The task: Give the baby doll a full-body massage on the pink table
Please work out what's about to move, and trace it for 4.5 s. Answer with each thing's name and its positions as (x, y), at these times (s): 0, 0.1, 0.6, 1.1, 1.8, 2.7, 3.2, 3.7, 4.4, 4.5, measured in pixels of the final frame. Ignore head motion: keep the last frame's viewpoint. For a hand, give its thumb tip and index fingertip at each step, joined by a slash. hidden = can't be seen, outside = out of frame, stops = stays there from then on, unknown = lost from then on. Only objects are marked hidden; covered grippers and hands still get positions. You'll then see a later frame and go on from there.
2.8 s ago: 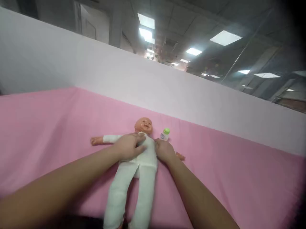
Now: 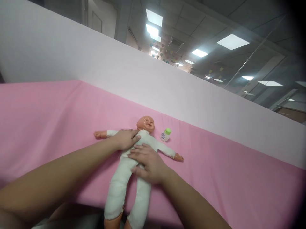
left hand: (141, 136)/(140, 133) (140, 136)/(140, 132) (140, 136)/(140, 132) (150, 167)/(154, 167) (145, 141)/(145, 134) (138, 132)/(135, 136) (138, 134)/(137, 135) (131, 135)/(126, 137) (112, 132)/(106, 132) (109, 129)/(103, 130)
right hand: (130, 176)/(126, 161) (135, 164)/(131, 152) (146, 148)/(146, 136) (156, 141)/(155, 144) (155, 141)/(153, 139) (140, 157)/(136, 144) (155, 141)/(152, 139) (157, 145)/(158, 144) (171, 151)/(174, 146) (171, 151)/(177, 145)

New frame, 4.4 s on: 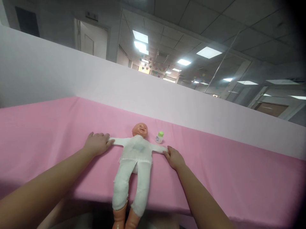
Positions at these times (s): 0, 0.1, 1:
left hand: (114, 140)/(108, 141) (110, 137)/(105, 139) (88, 155)/(83, 144)
right hand: (165, 151)/(168, 146) (166, 151)/(171, 145) (174, 173)/(186, 164)

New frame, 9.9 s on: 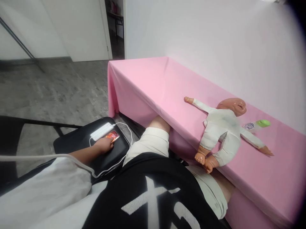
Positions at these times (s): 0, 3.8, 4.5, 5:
baby doll in white outfit: (221, 128) (205, 125) (204, 124) (202, 124)
left hand: (113, 144)/(111, 143) (240, 94)/(238, 89) (236, 95)/(234, 91) (234, 96)/(232, 92)

